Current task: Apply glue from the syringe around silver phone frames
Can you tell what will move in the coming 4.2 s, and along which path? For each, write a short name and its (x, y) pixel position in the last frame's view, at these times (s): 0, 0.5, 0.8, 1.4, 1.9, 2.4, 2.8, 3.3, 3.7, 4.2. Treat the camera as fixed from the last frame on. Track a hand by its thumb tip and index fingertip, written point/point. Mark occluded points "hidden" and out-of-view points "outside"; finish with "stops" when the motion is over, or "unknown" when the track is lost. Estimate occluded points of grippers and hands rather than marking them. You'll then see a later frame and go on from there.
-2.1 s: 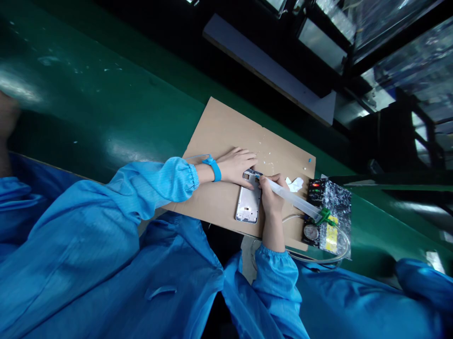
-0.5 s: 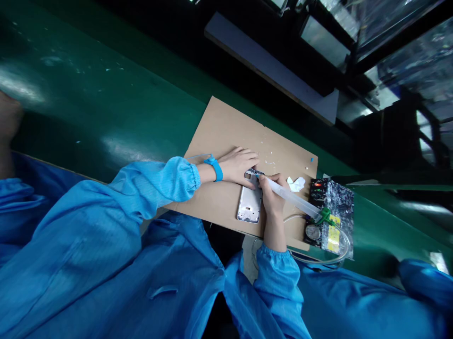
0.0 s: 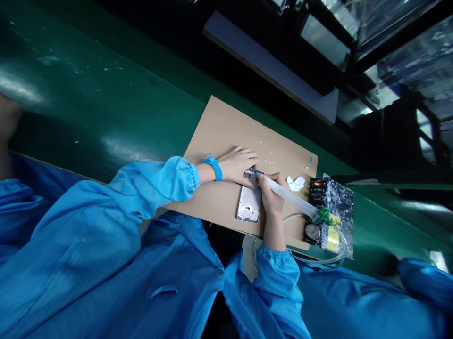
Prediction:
clear glue syringe with green cap: (293, 198) (292, 198) (292, 198) (295, 198) (302, 200) (307, 207) (306, 215) (312, 228) (305, 219) (308, 217)
silver phone frame: (250, 197) (250, 197) (250, 197) (250, 197) (249, 196) (246, 100) (308, 119) stops
left hand: (257, 185)/(252, 171) (257, 185)/(252, 171) (257, 185)/(252, 171) (257, 185)/(252, 171) (256, 185)/(252, 171) (236, 113)/(229, 118) (228, 120)/(225, 122) stops
right hand: (260, 173)/(263, 182) (260, 172)/(263, 181) (260, 172)/(262, 180) (261, 173)/(264, 183) (272, 174)/(274, 183) (278, 172)/(278, 180) (285, 175)/(283, 182) (299, 195)/(301, 198) (294, 191)/(297, 195) (297, 190)/(299, 194)

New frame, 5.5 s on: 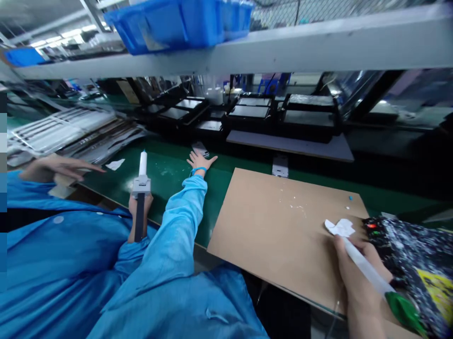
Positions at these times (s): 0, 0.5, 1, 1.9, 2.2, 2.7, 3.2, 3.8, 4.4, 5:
clear glue syringe with green cap: (369, 273) (364, 265) (368, 270) (328, 242) (314, 240) (312, 239) (313, 239) (313, 238) (319, 241) (316, 239)
silver phone frame: (201, 150) (209, 149) (266, 217) (273, 245) stops
left hand: (216, 156)/(198, 149) (214, 158)/(204, 150) (242, 219)/(255, 201) (276, 236)/(273, 217) stops
right hand: (338, 235)/(350, 244) (336, 232)/(345, 240) (340, 232)/(346, 241) (284, 218)/(293, 226) (276, 219)/(285, 225) (275, 219)/(283, 224) (276, 218)/(284, 224) (276, 217)/(285, 224) stops

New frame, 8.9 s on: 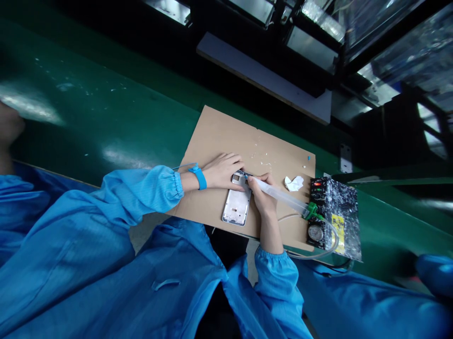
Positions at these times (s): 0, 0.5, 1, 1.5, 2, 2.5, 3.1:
clear glue syringe with green cap: (282, 195) (281, 195) (281, 195) (281, 196) (282, 196) (295, 203) (314, 217)
silver phone frame: (237, 199) (237, 199) (237, 199) (238, 199) (237, 199) (228, 146) (226, 81)
left hand: (245, 188)/(241, 173) (245, 188)/(241, 173) (245, 188)/(241, 174) (243, 190)/(241, 173) (242, 190)/(240, 173) (226, 137)/(225, 122) (212, 122)/(211, 112)
right hand: (249, 176)/(255, 184) (248, 176)/(254, 184) (248, 175)/(254, 182) (247, 175)/(253, 181) (248, 175)/(253, 181) (266, 173)/(265, 178) (296, 184)/(297, 187)

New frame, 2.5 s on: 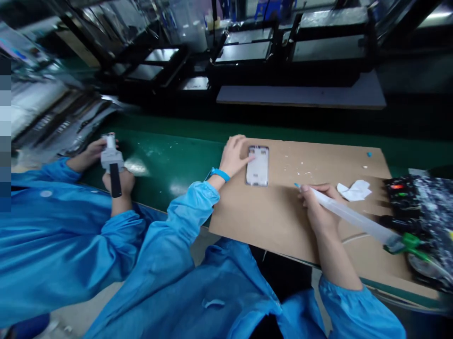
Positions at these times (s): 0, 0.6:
clear glue syringe with green cap: (354, 218) (400, 237)
silver phone frame: (258, 166) (242, 115)
left hand: (253, 159)/(249, 145) (238, 149)/(236, 141)
right hand: (301, 185)/(306, 191) (349, 192)/(357, 196)

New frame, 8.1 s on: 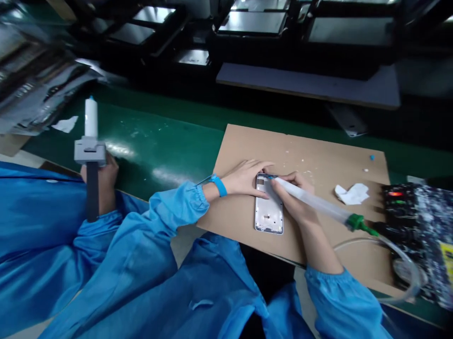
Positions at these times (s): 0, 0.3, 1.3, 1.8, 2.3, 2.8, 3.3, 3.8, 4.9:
clear glue syringe with green cap: (316, 202) (316, 202) hidden hidden (325, 203) (320, 200) (323, 200) stops

